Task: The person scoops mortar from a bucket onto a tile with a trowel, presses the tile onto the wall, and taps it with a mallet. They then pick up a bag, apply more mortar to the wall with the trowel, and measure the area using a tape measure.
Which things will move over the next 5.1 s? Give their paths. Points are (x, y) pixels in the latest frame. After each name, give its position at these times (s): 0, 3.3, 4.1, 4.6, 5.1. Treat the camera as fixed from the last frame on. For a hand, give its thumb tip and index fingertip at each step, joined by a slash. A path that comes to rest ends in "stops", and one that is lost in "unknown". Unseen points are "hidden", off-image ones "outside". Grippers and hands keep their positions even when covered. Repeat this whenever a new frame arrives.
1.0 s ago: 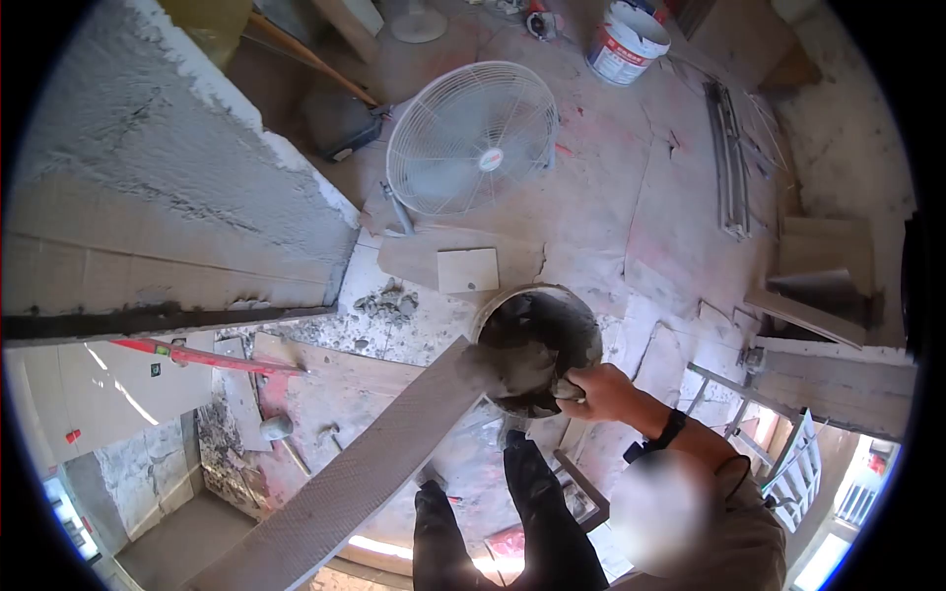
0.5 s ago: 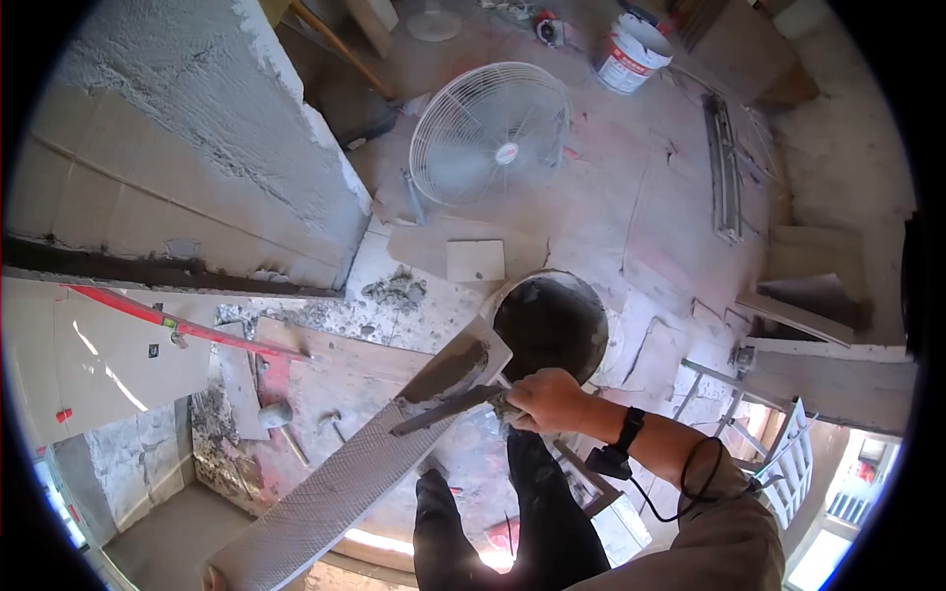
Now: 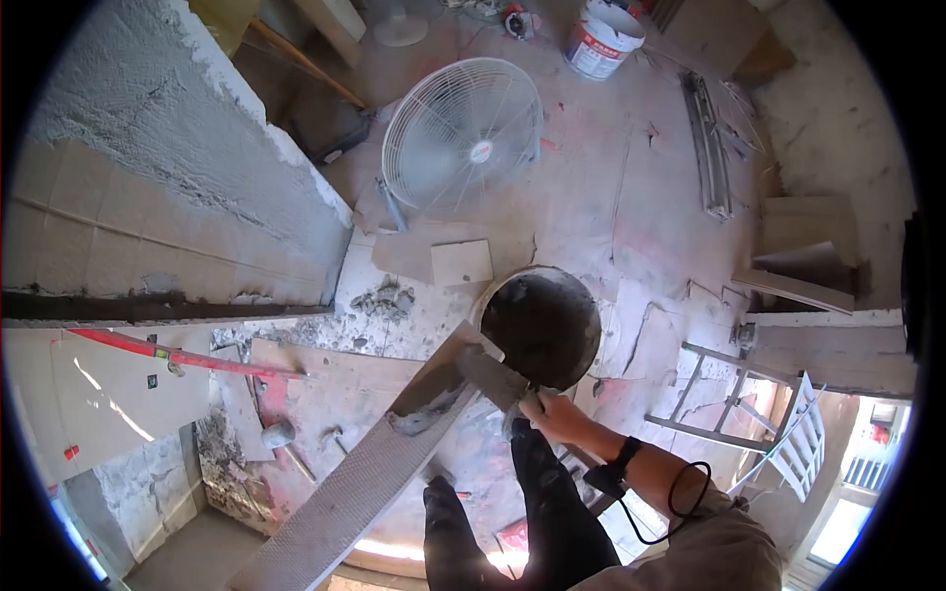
long narrow tile: hidden hidden hidden (339, 503) (318, 525)
metal trowel: hidden hidden hidden (408, 509) (350, 553)

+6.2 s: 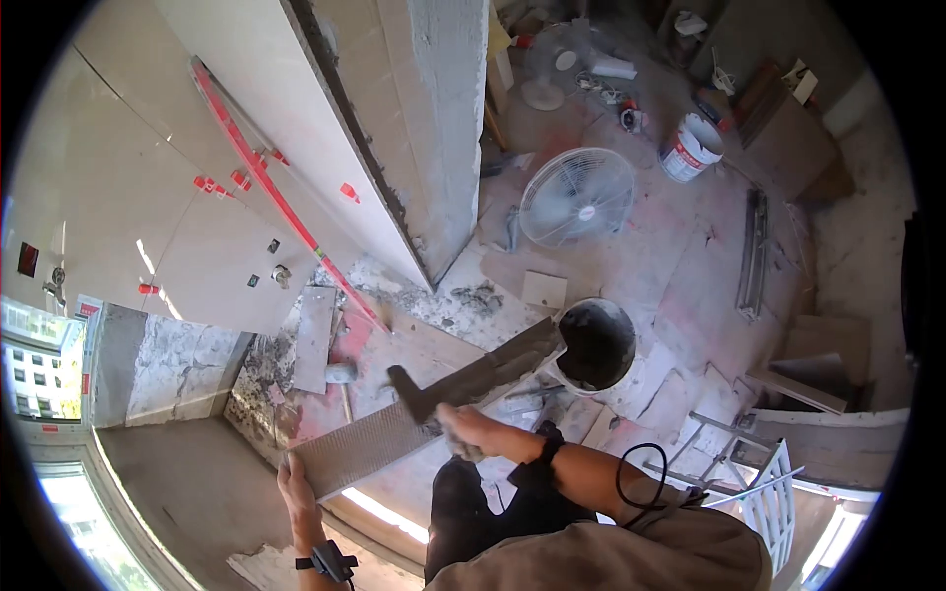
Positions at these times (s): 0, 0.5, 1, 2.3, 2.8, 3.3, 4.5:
long narrow tile: (426, 411) (424, 406) (433, 406) hidden hidden hidden (418, 439)
metal trowel: (420, 402) (479, 411) (464, 439) hidden hidden hidden (395, 482)
left hand: (292, 455)/(302, 450) (289, 441)/(299, 443) (287, 436)/(300, 440) unknown
right hand: (440, 407)/(453, 436) (508, 437)/(525, 432) (489, 468)/(505, 459) unknown

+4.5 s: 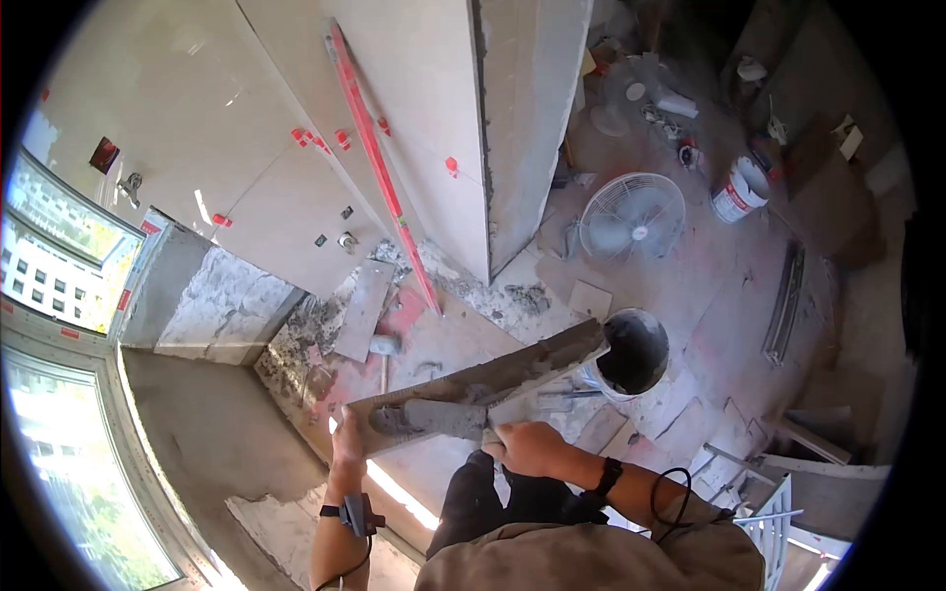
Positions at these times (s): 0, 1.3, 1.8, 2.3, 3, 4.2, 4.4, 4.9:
long narrow tile: (473, 392) (443, 401) (436, 404) (448, 398) (453, 395) (481, 385) (489, 379) (496, 378)
metal trowel: (451, 421) (453, 379) (372, 418) (465, 436) (376, 456) (538, 409) (551, 393) (570, 389)
right hand: (495, 445)/(507, 432) (467, 393)/(490, 399) (395, 422)/(416, 441) (499, 445)/(489, 467) (412, 481)/(409, 498) (545, 437)/(544, 449) (564, 412)/(558, 431) (584, 407)/(584, 428)

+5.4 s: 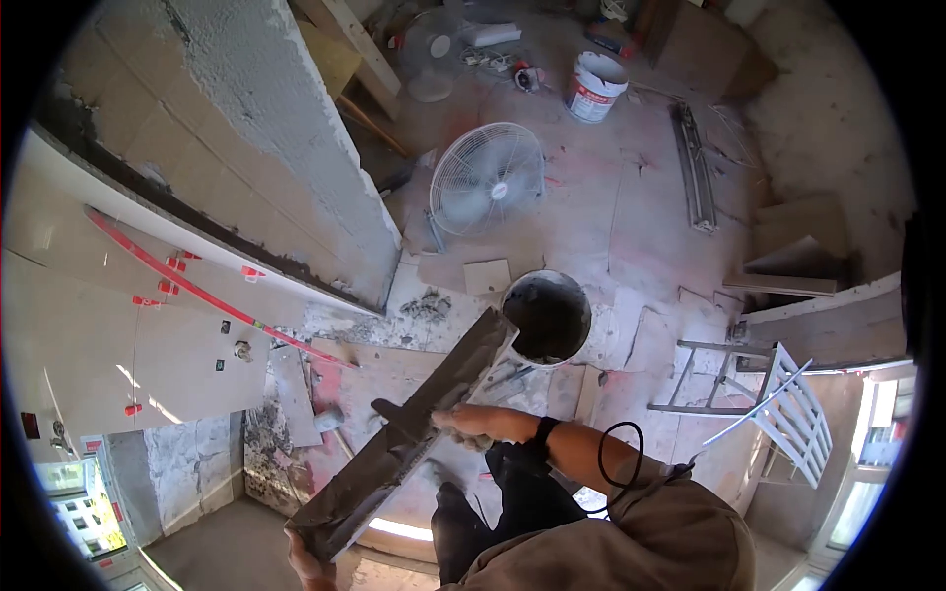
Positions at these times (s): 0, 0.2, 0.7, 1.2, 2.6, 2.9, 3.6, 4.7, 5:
long narrow tile: (405, 434) (394, 440) (377, 466) (403, 447) hidden hidden (412, 433) stops
metal trowel: (406, 421) (410, 454) (345, 510) (520, 387) hidden hidden (498, 374) (440, 441) (462, 437)
right hand: (439, 411)/(455, 432) (446, 465)/(463, 463) (392, 524)/(407, 505) (529, 398)/(532, 422) unknown

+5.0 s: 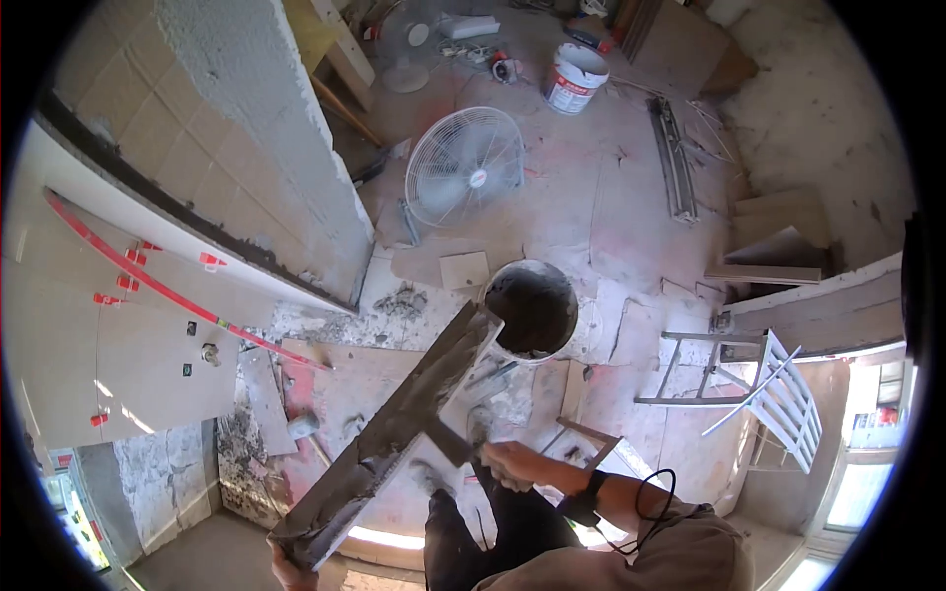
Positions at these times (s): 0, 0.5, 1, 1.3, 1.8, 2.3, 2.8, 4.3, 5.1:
long narrow tile: (393, 436) (398, 434) (388, 440) (380, 450) (384, 451) (406, 441) (414, 452) (179, 561) (163, 485)
metal trowel: (451, 442) (505, 350) (452, 424) (420, 461) (463, 422) (537, 359) hidden hidden hidden
left hand: (270, 539)/(289, 528) (274, 540)/(290, 527) (271, 539)/(288, 525) (272, 541)/(287, 528) (272, 545)/(290, 531) (286, 563)/(303, 552) (315, 584)/(327, 574) unknown
right hand: (488, 442)/(492, 465) (529, 351)/(523, 365) (494, 430)/(487, 452) (453, 477)/(456, 497) (495, 435)/(488, 455) (543, 378)/(543, 372) (492, 344)/(483, 343) (225, 480)/(224, 480) (216, 431)/(213, 430)

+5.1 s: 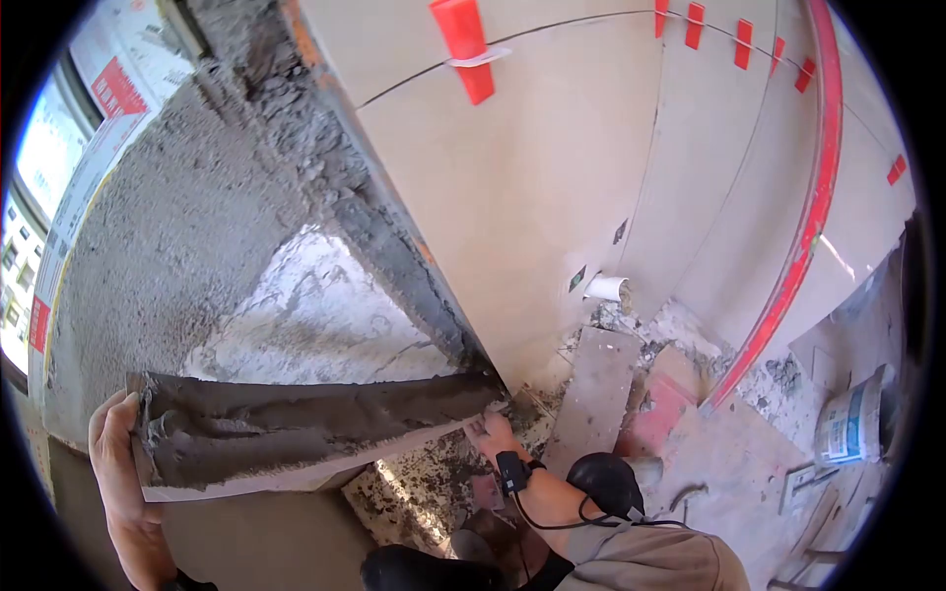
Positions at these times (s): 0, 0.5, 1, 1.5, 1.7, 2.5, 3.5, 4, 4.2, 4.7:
long narrow tile: (318, 431) (332, 396) (327, 345) (371, 297) (384, 278) (397, 267) (409, 240) (415, 228) (387, 247) hidden
left hand: (119, 398)/(132, 388) (140, 344)/(153, 339) (189, 241)/(213, 255) (261, 146)/(283, 186) (288, 118)/(304, 155) (296, 95)/(303, 128) (464, 323)/(390, 250) (479, 354)/(419, 300) (490, 361)/(438, 310) (478, 356)/(461, 333)
right hand: (482, 407)/(477, 401) (485, 395)/(480, 388) (491, 388)/(489, 387) (502, 397)/(494, 402) (502, 386)/(500, 396) (466, 356)/(492, 348) (474, 349)/(500, 343) (629, 384)/(649, 381) (687, 435)/(693, 444) (672, 500)/(680, 496)

